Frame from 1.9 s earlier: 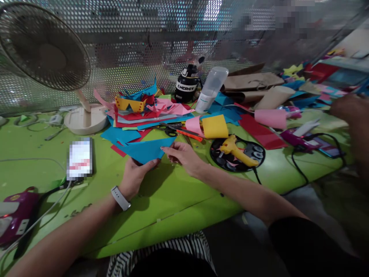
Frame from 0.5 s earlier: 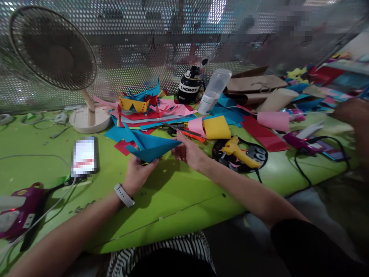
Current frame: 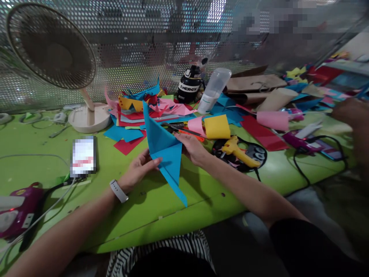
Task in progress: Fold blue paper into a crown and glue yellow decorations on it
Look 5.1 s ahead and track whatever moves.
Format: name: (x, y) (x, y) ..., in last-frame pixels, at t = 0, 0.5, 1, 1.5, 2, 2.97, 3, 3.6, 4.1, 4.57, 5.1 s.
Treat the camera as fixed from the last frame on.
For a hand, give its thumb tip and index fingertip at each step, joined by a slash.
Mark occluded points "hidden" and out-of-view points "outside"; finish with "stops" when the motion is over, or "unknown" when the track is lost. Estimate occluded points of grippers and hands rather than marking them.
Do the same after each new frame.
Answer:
folded blue paper triangle: (164, 151) (146, 150) (135, 146) (134, 145) (136, 145) (135, 144) (136, 144) (133, 140) (131, 138) (135, 141) (136, 142)
black-handled scissors: (171, 129) (171, 129) (169, 130) (162, 141) (165, 144) (170, 145) (170, 145) (174, 153) (174, 157) (173, 160) (172, 160)
left hand: (162, 161)/(163, 148) (146, 144)/(143, 145) (135, 139)/(132, 138) (132, 140)/(131, 138) (132, 140)/(134, 135) (131, 138)/(132, 133) (131, 138)/(131, 133) (129, 136)/(129, 139) (126, 134)/(127, 136) (129, 136)/(130, 138) (130, 137)/(131, 139)
right hand: (173, 133)/(177, 142) (178, 128)/(176, 137) (180, 135)/(176, 133) (168, 145)/(170, 146) (170, 149)/(171, 143) (176, 151)/(178, 148) (177, 152)/(179, 148) (173, 162)/(180, 160) (174, 167)/(180, 164) (173, 169)/(179, 167) (171, 170)/(178, 167)

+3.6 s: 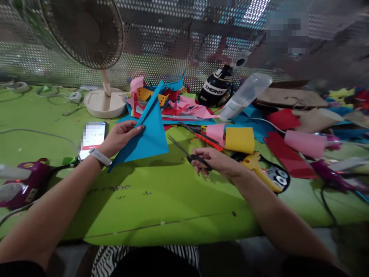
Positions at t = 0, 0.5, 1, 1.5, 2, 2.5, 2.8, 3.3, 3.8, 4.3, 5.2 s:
folded blue paper triangle: (148, 133) (146, 131) (149, 135) (150, 136) (150, 137) (150, 137) (150, 137) (149, 136) (149, 138) (152, 141) (156, 144)
black-handled scissors: (189, 156) (189, 161) (187, 163) (185, 163) (185, 163) (185, 163) (185, 163) (185, 164) (185, 164) (184, 164) (182, 163)
left hand: (146, 129)/(143, 131) (142, 125)/(142, 127) (145, 129)/(144, 130) (146, 130)/(145, 131) (148, 130)/(145, 133) (148, 130)/(145, 133) (147, 130)/(146, 132) (146, 130)/(144, 132) (146, 130)/(145, 133) (150, 133)/(147, 137) (153, 135)/(152, 138)
right hand: (187, 166)/(193, 164) (187, 171)/(193, 169) (185, 173)/(190, 171) (184, 174)/(189, 172) (184, 173)/(189, 171) (183, 175)/(190, 172) (184, 176)/(191, 171) (184, 175)/(192, 170) (185, 176)/(192, 170) (182, 177)/(190, 172) (182, 176)/(190, 171)

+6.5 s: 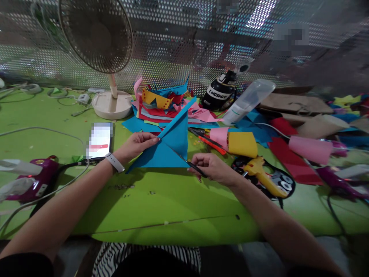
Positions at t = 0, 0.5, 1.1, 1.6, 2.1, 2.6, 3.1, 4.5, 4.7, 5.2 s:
folded blue paper triangle: (168, 145) (170, 146) (171, 146) (171, 146) (170, 145) (170, 145) (170, 145) (166, 166) (164, 167) (166, 170)
black-handled scissors: (187, 162) (188, 160) (188, 160) (188, 160) (188, 159) (188, 159) (188, 159) (189, 143) stops
left hand: (161, 141)/(158, 145) (161, 142)/(159, 145) (161, 143)/(159, 147) (161, 143)/(160, 146) (162, 142)/(159, 146) (162, 143)/(159, 146) (162, 143)/(160, 146) (161, 160)/(160, 158) (159, 160)/(161, 155) (160, 160)/(163, 159)
right hand: (186, 174)/(193, 170) (185, 170)/(194, 169) (184, 169)/(193, 168) (185, 170)/(193, 169) (185, 170)/(193, 169) (185, 169)/(193, 169) (185, 170)/(193, 169) (184, 172)/(175, 171) (182, 172)/(176, 171) (178, 164)/(178, 169)

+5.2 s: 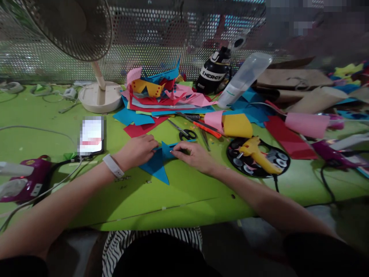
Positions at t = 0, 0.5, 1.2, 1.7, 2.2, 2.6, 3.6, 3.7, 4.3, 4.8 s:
left hand: (154, 150)/(157, 150) (156, 147)/(156, 148) (161, 169)/(162, 163) (168, 181)/(164, 163) (168, 180)/(164, 162) (168, 180)/(165, 162) (167, 179)/(164, 162) (167, 180)/(164, 162) (166, 180)/(165, 160) (165, 180)/(165, 158)
right hand: (172, 153)/(173, 157) (170, 154)/(173, 159) (169, 153)/(173, 157) (168, 153)/(172, 156) (168, 153)/(172, 156) (169, 152)/(170, 152) (166, 157)/(162, 150) (166, 157)/(162, 150) (169, 163)/(164, 155) (168, 172)/(163, 159)

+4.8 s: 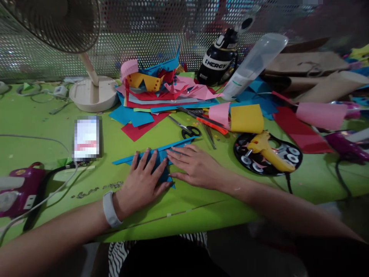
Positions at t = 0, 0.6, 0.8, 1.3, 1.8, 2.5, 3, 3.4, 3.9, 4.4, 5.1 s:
folded blue paper triangle: (161, 158) (162, 158) (162, 158) (162, 158) (161, 157) (166, 158) (167, 158) (167, 156) (168, 157) (166, 159) (162, 161)
left hand: (169, 183)/(167, 159) (169, 183)/(167, 160) (170, 182)/(167, 160) (170, 183)/(167, 160) (174, 185)/(169, 165) (177, 190)/(168, 165) (176, 190)/(168, 166) (175, 190)/(169, 166) (180, 165)/(163, 172) (176, 170)/(157, 177) (154, 166)/(153, 148)
right hand: (171, 174)/(164, 160) (170, 176)/(165, 157) (169, 176)/(165, 157) (169, 176)/(165, 157) (170, 177)/(166, 156) (178, 159)/(188, 165) (174, 167)/(188, 166) (179, 161)/(193, 161) (171, 166)/(187, 164) (171, 167)/(186, 164) (169, 177)/(185, 181)

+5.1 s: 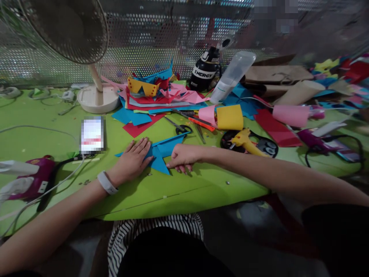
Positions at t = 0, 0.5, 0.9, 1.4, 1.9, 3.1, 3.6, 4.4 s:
left hand: (152, 158)/(151, 144) (151, 158)/(151, 144) (154, 158)/(153, 144) (151, 166)/(158, 163) (160, 173)/(157, 161) (162, 176)/(158, 156) (161, 178)/(159, 157) (163, 179)/(159, 157)
right hand: (165, 168)/(179, 170) (159, 166)/(158, 165) (156, 156)/(155, 143) (158, 155)/(156, 145) (159, 152)/(154, 148) (167, 153)/(160, 152) stops

